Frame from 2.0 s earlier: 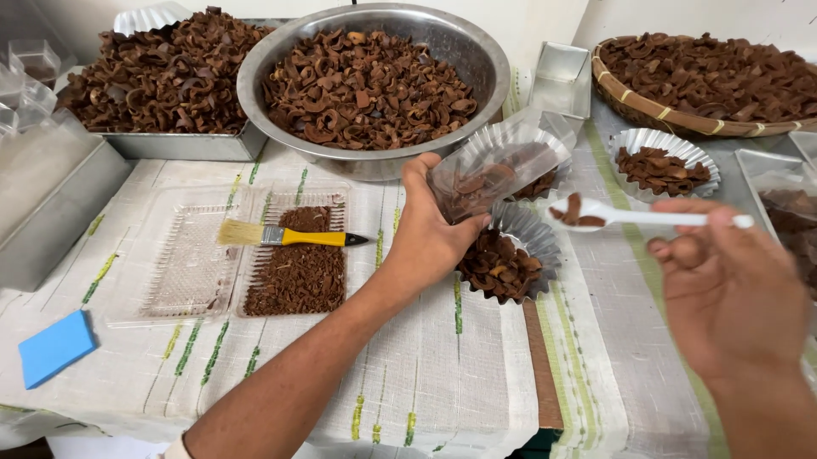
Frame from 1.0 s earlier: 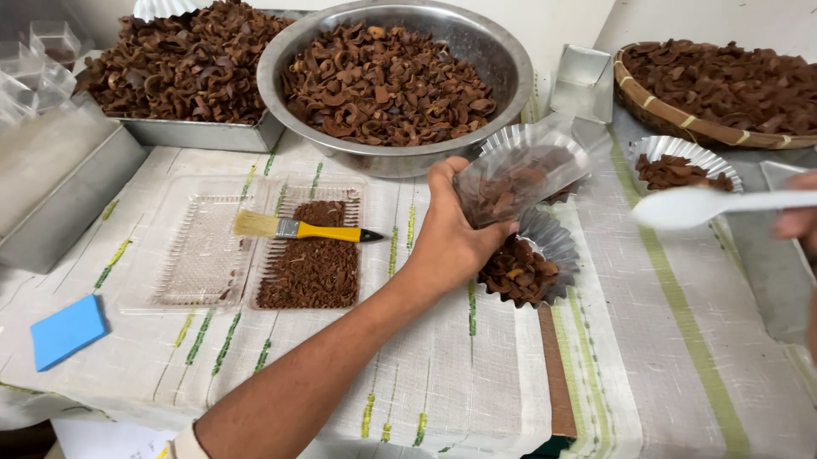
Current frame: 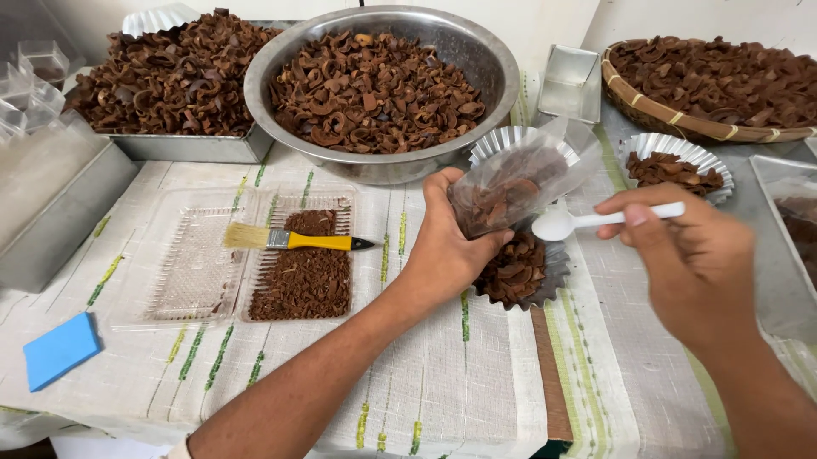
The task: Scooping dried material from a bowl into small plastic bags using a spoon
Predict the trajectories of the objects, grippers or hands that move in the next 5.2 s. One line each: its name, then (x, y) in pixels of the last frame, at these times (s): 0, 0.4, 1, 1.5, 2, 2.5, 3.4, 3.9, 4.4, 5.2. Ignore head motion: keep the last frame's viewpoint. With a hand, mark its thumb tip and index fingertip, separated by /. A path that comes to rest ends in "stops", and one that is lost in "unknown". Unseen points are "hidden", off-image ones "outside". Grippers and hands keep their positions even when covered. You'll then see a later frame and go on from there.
small clear plastic bag of dried pieces: (513, 186) (519, 192) (518, 181) (505, 167) (502, 166) (504, 171) (512, 182) (511, 178) (485, 159) (533, 190)
white plastic spoon: (605, 219) (575, 233) (564, 240) (573, 236) (579, 236) (588, 236) (683, 141) (680, 135) (722, 133) (589, 243)
left hand: (511, 230)/(471, 179) (518, 235)/(478, 181) (514, 229)/(472, 173) (500, 216)/(455, 161) (498, 215)/(452, 158) (504, 217)/(453, 159) (510, 226)/(464, 171) (510, 225)/(464, 172) (488, 211)/(474, 183) (524, 242)/(494, 194)
right hand: (626, 211)/(606, 209) (605, 226)/(582, 237) (599, 229)/(575, 229) (614, 224)/(597, 233) (628, 224)/(606, 228) (638, 221)/(615, 227) (752, 114)/(727, 127) (758, 118)/(720, 130) outside/(778, 156) (614, 242)/(586, 244)

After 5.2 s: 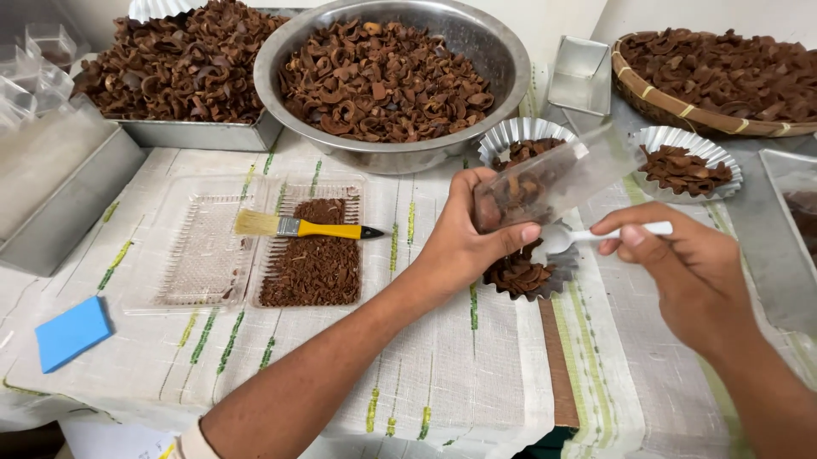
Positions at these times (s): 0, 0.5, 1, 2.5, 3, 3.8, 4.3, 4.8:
small clear plastic bag of dried pieces: (546, 181) (548, 184) (549, 183) (536, 179) (535, 183) (530, 175) (533, 171) (541, 180)
white plastic spoon: (600, 235) (589, 244) (588, 285) (612, 282) (706, 271) (705, 151) (598, 263) (595, 271)
left hand: (537, 232)/(505, 185) (541, 234)/(509, 191) (543, 231)/(510, 185) (522, 219)/(484, 166) (522, 219)/(485, 167) (522, 220)/(487, 173) (520, 219)/(497, 180) (526, 223)/(500, 188)
right hand: (626, 233)/(597, 236) (606, 217)/(585, 241) (626, 275)/(586, 272) (678, 294)/(636, 286) (782, 283)/(740, 275) outside/(772, 156) (634, 269)/(606, 258) (627, 270)/(594, 266)

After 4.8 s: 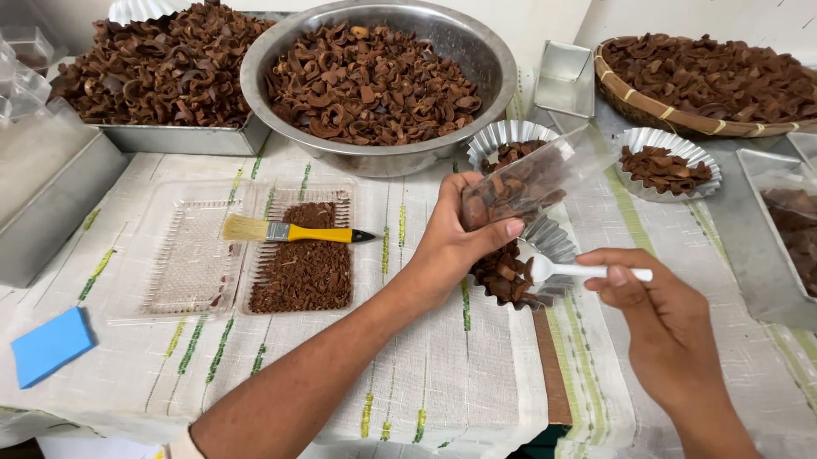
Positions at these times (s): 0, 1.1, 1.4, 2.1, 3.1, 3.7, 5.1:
white plastic spoon: (585, 270) (580, 278) (585, 279) (735, 174) (683, 227) (596, 259) (559, 287)
left hand: (516, 224)/(490, 190) (511, 220)/(483, 180) (511, 220)/(483, 179) (515, 226)/(479, 177) (509, 219)/(481, 182) (524, 229)/(492, 188) (524, 226)/(493, 187)
right hand: (616, 269)/(583, 266) (625, 278)/(597, 275) (637, 283)/(610, 280) outside/(804, 203) (730, 235)/(701, 240) (616, 217)/(602, 245) (590, 280)/(565, 277)

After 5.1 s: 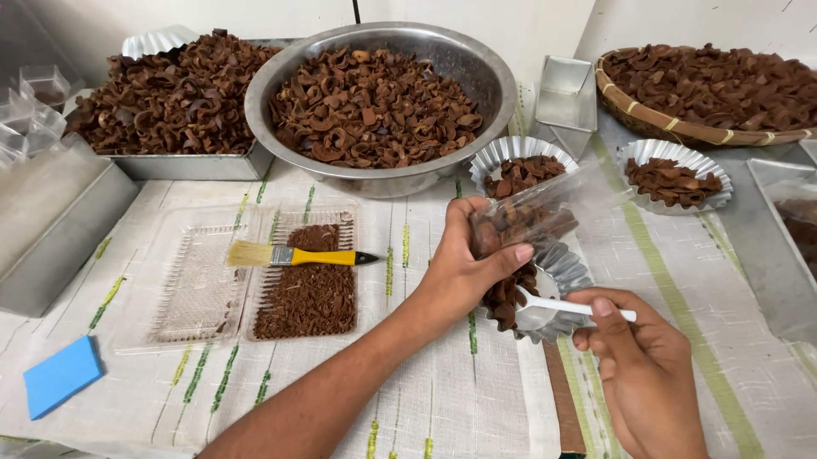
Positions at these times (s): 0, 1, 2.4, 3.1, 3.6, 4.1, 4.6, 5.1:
small clear plastic bag of dried pieces: (539, 213) (524, 201) (530, 207) (532, 211) (523, 213) (489, 177) (520, 213) (527, 208)
white plastic spoon: (567, 306) (663, 286) (762, 184) (691, 193) (687, 190) (693, 244) (594, 290) (576, 291)
left hand: (527, 248)/(494, 206) (513, 239)/(478, 192) (506, 244)/(479, 197) (513, 248)/(485, 199) (508, 250)/(500, 209) (490, 234)/(497, 196) (526, 256)/(487, 208) (527, 248)/(483, 204)
right hand: (598, 299)/(573, 296) (727, 286)/(708, 299) outside outside/(758, 184) (785, 177)/(735, 182) (777, 270)/(734, 273) (623, 289)/(598, 289) (613, 289)/(586, 280)

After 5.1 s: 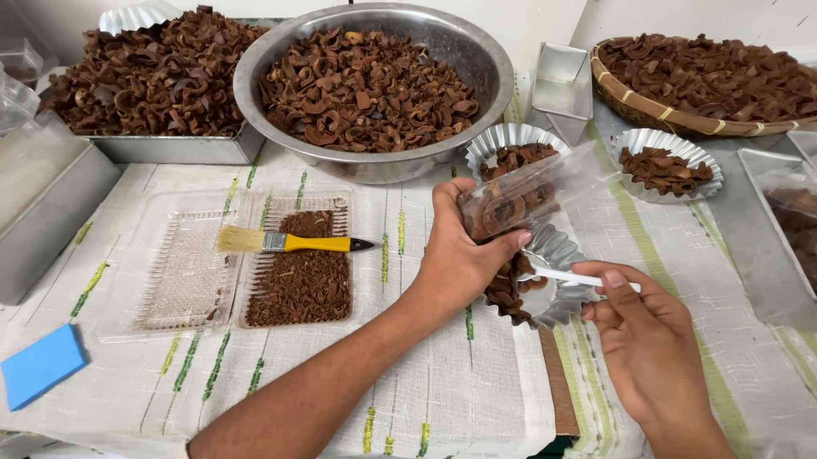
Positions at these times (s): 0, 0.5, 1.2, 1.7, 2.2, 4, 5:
small clear plastic bag of dried pieces: (526, 194) (513, 179) (523, 188) (523, 189) (500, 166) (502, 180) (536, 198)
white plastic spoon: (572, 278) (618, 268) (745, 173) (711, 168) (747, 207) hidden (589, 306)
left hand: (526, 234)/(481, 190) (513, 221)/(462, 174) (518, 229)/(468, 175) (519, 229)/(472, 177) (498, 224)/(496, 185) (512, 226)/(480, 180) (535, 246)/(501, 196)
right hand: (609, 275)/(582, 267) (673, 263)/(650, 268) outside outside/(797, 176) outside unknown

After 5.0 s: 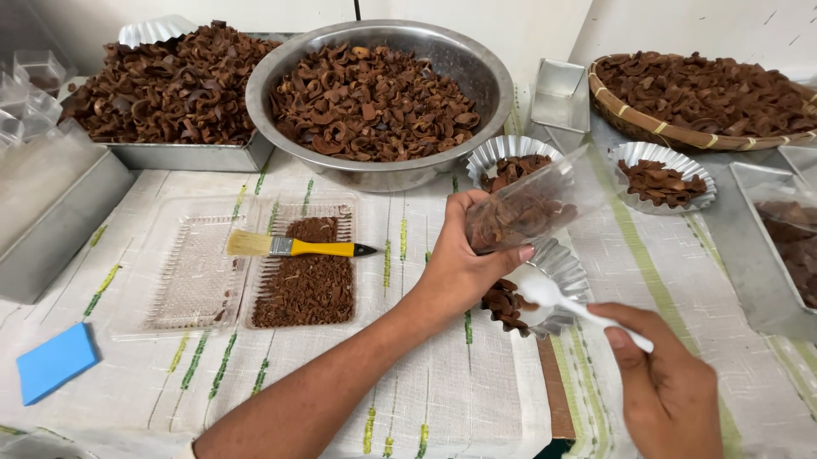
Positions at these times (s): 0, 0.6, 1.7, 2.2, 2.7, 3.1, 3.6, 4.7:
small clear plastic bag of dried pieces: (531, 207) (528, 201) (511, 194) (510, 192) (477, 168) (514, 197) (499, 186) (533, 214)
white plastic spoon: (582, 311) (568, 312) (732, 199) (707, 174) (730, 206) (711, 177) hidden (565, 328)
left hand: (530, 252)/(497, 204) (524, 246)/(490, 201) (506, 238)/(470, 189) (512, 237)/(476, 194) (488, 222)/(479, 185) (516, 242)/(485, 199) (506, 232)/(480, 192) (533, 259)/(500, 207)
right hand: (614, 334)/(593, 308) (611, 314)/(583, 305) (794, 251)/(809, 231) (816, 189)/(777, 183) (800, 261)/(802, 271) outside/(799, 187) unknown

